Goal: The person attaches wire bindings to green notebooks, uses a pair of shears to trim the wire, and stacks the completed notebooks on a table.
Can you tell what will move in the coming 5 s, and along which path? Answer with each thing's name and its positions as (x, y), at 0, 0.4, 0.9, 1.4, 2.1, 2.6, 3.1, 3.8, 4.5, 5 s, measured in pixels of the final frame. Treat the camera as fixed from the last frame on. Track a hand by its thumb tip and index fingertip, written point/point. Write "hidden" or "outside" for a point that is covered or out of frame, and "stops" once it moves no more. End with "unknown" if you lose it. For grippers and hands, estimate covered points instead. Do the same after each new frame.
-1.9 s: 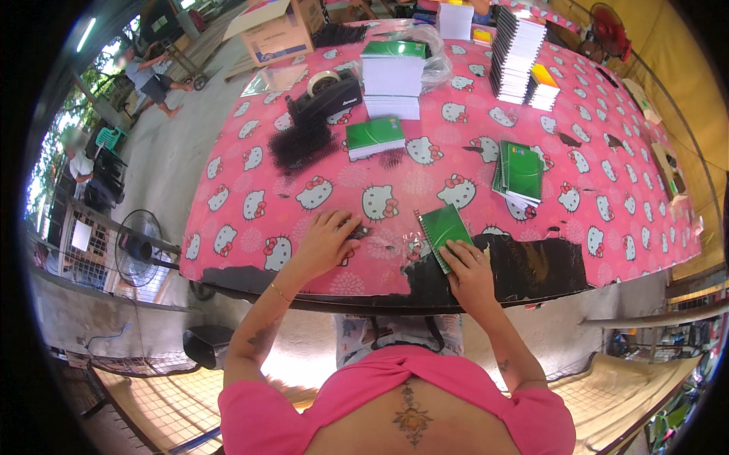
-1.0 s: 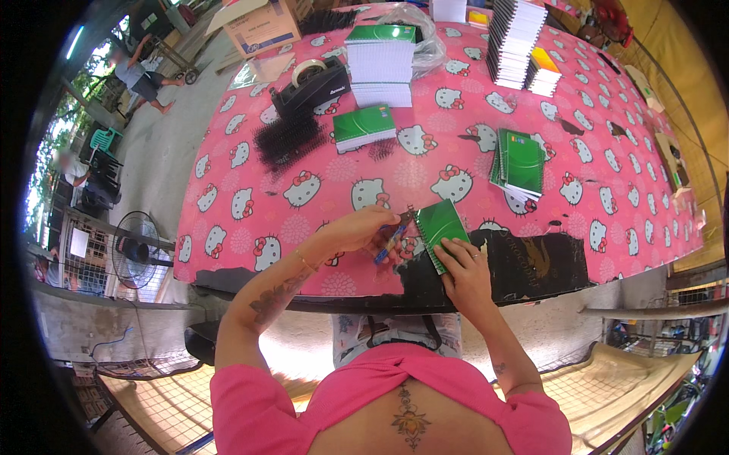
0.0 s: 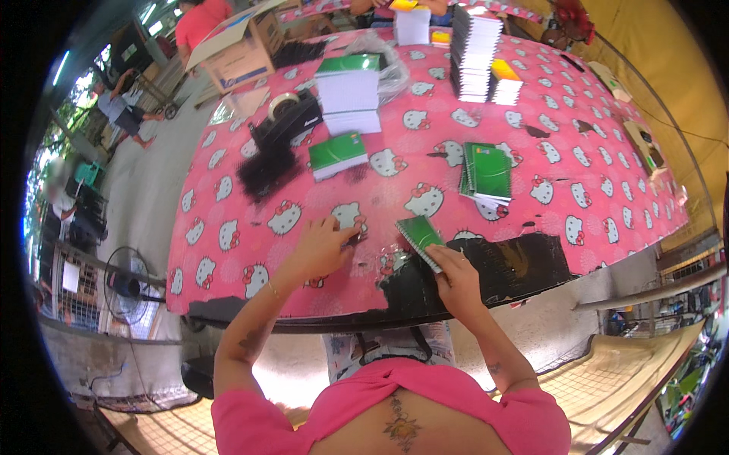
green notebook: (424, 241) (485, 164) (490, 169) stops
green notebook: (337, 151) (337, 151) (359, 152) (432, 257) (421, 258) (415, 258) (413, 260) (409, 264) (412, 274) (401, 281)
black spiral wire: hidden hidden hidden hidden hidden hidden (370, 245) hidden hidden (395, 263)
left hand: (356, 248)/(362, 228) (392, 175)/(394, 154) (350, 178)/(356, 162) (371, 191)/(376, 183) (290, 181)/(286, 175) (338, 225)/(338, 211) (368, 250)/(369, 238) (401, 267)/(391, 230) (405, 274)/(391, 234) (390, 274)/(384, 264)
right hand: (440, 271)/(431, 249) (485, 205)/(487, 182) (437, 226)/(448, 193) (450, 259)/(453, 249) (430, 263)/(428, 252) (424, 265)/(421, 251) (423, 265)/(419, 254) (424, 265)/(422, 253) (416, 272)/(416, 258) (416, 278)/(411, 263)

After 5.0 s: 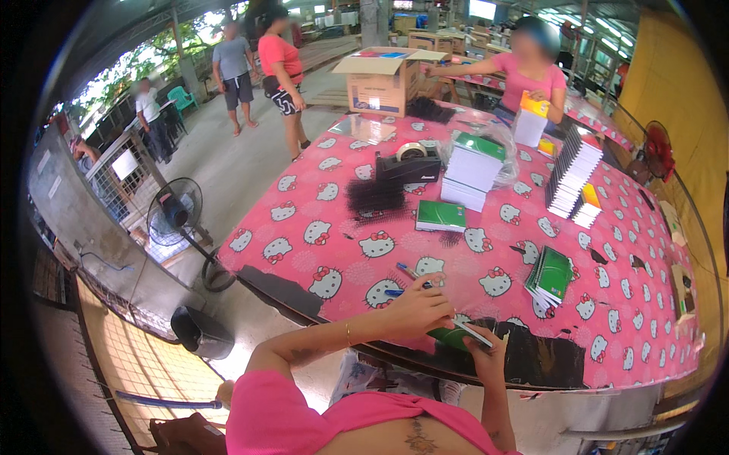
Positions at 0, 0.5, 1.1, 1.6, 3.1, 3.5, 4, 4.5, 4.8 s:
left hand: (452, 326)/(450, 316) (448, 324)/(448, 312) (447, 318)/(447, 310) (436, 323)/(440, 307) (442, 327)/(446, 313) (444, 349)/(452, 313) (457, 342)/(462, 297) (462, 355)/(472, 315) (455, 349)/(468, 322)

